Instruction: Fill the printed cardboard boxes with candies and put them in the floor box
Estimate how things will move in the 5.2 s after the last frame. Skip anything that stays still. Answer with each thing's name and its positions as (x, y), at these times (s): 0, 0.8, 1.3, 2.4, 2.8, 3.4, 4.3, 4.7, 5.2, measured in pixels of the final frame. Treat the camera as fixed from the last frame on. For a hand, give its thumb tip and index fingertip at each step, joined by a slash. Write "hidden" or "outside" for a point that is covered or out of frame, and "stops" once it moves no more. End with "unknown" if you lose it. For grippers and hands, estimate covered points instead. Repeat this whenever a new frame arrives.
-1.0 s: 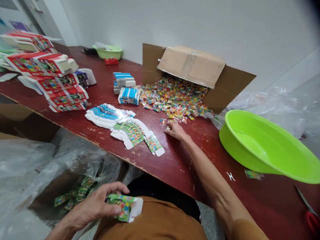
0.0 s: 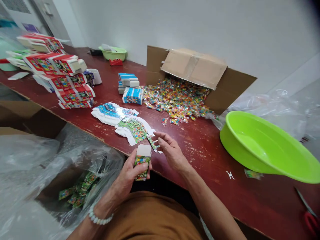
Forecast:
green printed candy box: (142, 166) (134, 171) (134, 170) hidden hidden hidden hidden hidden hidden
green printed candy box: (154, 143) (154, 143) (154, 143) (138, 158) (134, 169) (141, 180) (146, 151) (146, 163) (139, 165)
left hand: (149, 160)/(149, 153) (137, 149)/(142, 154) unknown
right hand: (155, 141)/(152, 136) (139, 158)/(138, 160) (138, 159)/(135, 163) (147, 154)/(149, 155) (144, 161)/(138, 158) (145, 180)/(143, 168) (149, 144)/(154, 138) (146, 146)/(151, 150) (145, 148)/(145, 151)

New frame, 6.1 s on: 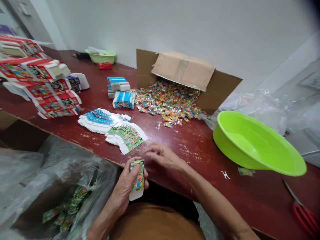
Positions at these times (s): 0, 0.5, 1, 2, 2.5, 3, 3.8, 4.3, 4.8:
green printed candy box: (138, 177) (114, 219) (135, 176) (130, 187) (131, 188) (131, 186) (127, 186) (125, 183) hidden
small clear candy packet: (166, 125) (166, 128) (141, 170) hidden hidden hidden hidden hidden hidden
left hand: (141, 164)/(142, 158) (114, 222)/(116, 209) (141, 184)/(141, 170) (127, 159)/(140, 159) (131, 160)/(144, 161) (130, 161)/(140, 157) (126, 164)/(139, 158) (124, 161)/(128, 156) (78, 184)/(83, 179)
right hand: (149, 149)/(146, 149) (165, 129)/(168, 130) (145, 168)/(141, 165) (134, 173)/(136, 175) (134, 172)/(136, 173) (132, 166)/(134, 161) (129, 176)/(130, 173) (123, 198)/(120, 164) (129, 155)/(135, 139)

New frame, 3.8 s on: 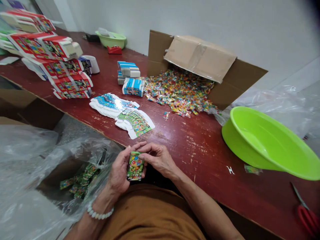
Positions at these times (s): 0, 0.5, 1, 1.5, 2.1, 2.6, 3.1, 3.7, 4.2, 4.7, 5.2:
green printed candy box: (141, 126) (141, 126) (141, 126) (141, 132) (136, 157) (142, 167) (140, 157) (142, 169) (142, 167) (136, 161) (138, 163)
left hand: (135, 146)/(146, 142) (133, 144)/(136, 140) (91, 159)/(94, 156) (120, 143)/(121, 133) (142, 161)/(146, 162) (154, 176)/(151, 177) (150, 162)/(150, 160) (143, 155)/(145, 154) (140, 149)/(148, 150) (133, 143)/(149, 151) (137, 144)/(148, 145)
right hand: (138, 156)/(138, 155) (130, 176)/(129, 146) (137, 139)/(143, 125) (147, 126)/(153, 124) (139, 150)/(141, 142) (148, 166)/(149, 164) (145, 153)/(149, 156) (144, 152)/(148, 153) (144, 152)/(148, 152) (135, 146)/(138, 148) (138, 149)/(138, 150)

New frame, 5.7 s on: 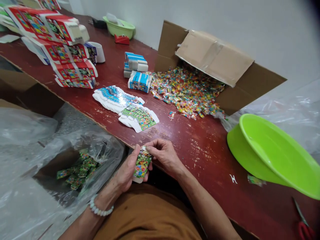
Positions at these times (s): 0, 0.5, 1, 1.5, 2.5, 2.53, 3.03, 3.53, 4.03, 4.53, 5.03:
green printed candy box: (142, 164) (140, 170) (119, 194) (138, 162) (138, 165) (138, 165) (135, 168) hidden hidden hidden hidden
green printed candy box: (146, 121) (146, 121) (146, 121) (146, 121) (146, 121) (146, 121) (146, 121) (146, 121) (144, 144) (144, 164) (150, 150)
small clear candy packet: (171, 115) (171, 115) (173, 115) (145, 145) hidden hidden hidden hidden hidden hidden hidden
left hand: (141, 143)/(152, 158) (144, 152)/(147, 147) (121, 198)/(125, 188) (146, 164)/(146, 153) (134, 140)/(149, 144) (134, 140)/(150, 143) (145, 148)/(146, 144) (89, 148)/(85, 143) (136, 137)/(136, 130) (153, 167)/(155, 165) (155, 153)/(144, 138)
right hand: (144, 147)/(146, 150) (145, 151)/(143, 153) (170, 115)/(170, 111) (143, 148)/(147, 145) (142, 152)/(142, 155) (142, 152)/(142, 154) (139, 161)/(138, 161) (150, 121)/(156, 118) (155, 127)/(156, 127) (155, 137)/(153, 134) (153, 140)/(153, 143)

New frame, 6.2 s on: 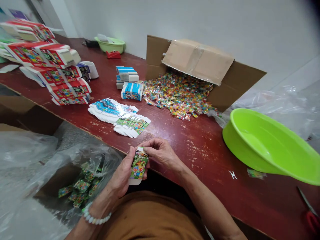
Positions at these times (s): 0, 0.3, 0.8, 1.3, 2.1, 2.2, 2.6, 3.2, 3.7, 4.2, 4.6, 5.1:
green printed candy box: (139, 165) (139, 167) hidden hidden (145, 163) (145, 165) (142, 166) (143, 169) (136, 167) hidden hidden hidden
green printed candy box: (139, 125) (139, 125) (139, 125) (139, 125) (139, 125) (139, 125) (139, 125) (139, 125) (139, 125) (139, 125) (138, 148) (137, 163)
small clear candy packet: hidden hidden hidden (173, 128) (150, 152) (149, 155) hidden hidden hidden hidden hidden hidden
handful of candy packets: hidden hidden (176, 111) (166, 120) (171, 123) stops
right hand: (140, 149)/(140, 150) (143, 155)/(142, 161) (172, 113)/(178, 106) (174, 122)/(172, 122) (156, 145)/(154, 139) (152, 149)/(151, 142) (151, 150)/(151, 142) (145, 156)/(145, 157) (140, 159)/(138, 159) (139, 126)/(146, 121) (143, 129)/(146, 130) (141, 145)/(140, 138)

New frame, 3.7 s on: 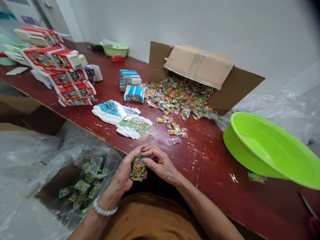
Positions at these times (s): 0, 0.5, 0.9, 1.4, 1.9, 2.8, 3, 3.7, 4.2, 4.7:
green printed candy box: (141, 126) (141, 126) (140, 149) (140, 163) (143, 166) (142, 158) (145, 158) (145, 166) (142, 166) (143, 168)
left hand: (142, 149)/(146, 146) (75, 161)/(72, 157) (131, 149)/(135, 143) (146, 168)/(152, 166) (150, 166)/(155, 174) (154, 159)/(151, 158) (150, 158)/(142, 146) (147, 154)/(143, 151) (144, 147)/(151, 152) (146, 149)/(150, 146)
right hand: (143, 159)/(140, 159) (141, 127)/(148, 123) (146, 130)/(148, 131) (144, 145)/(143, 138) (147, 161)/(145, 157) (146, 152)/(145, 155) (148, 150)/(147, 148) (147, 152)/(151, 147) (147, 151)/(148, 152) (148, 156)/(149, 163)

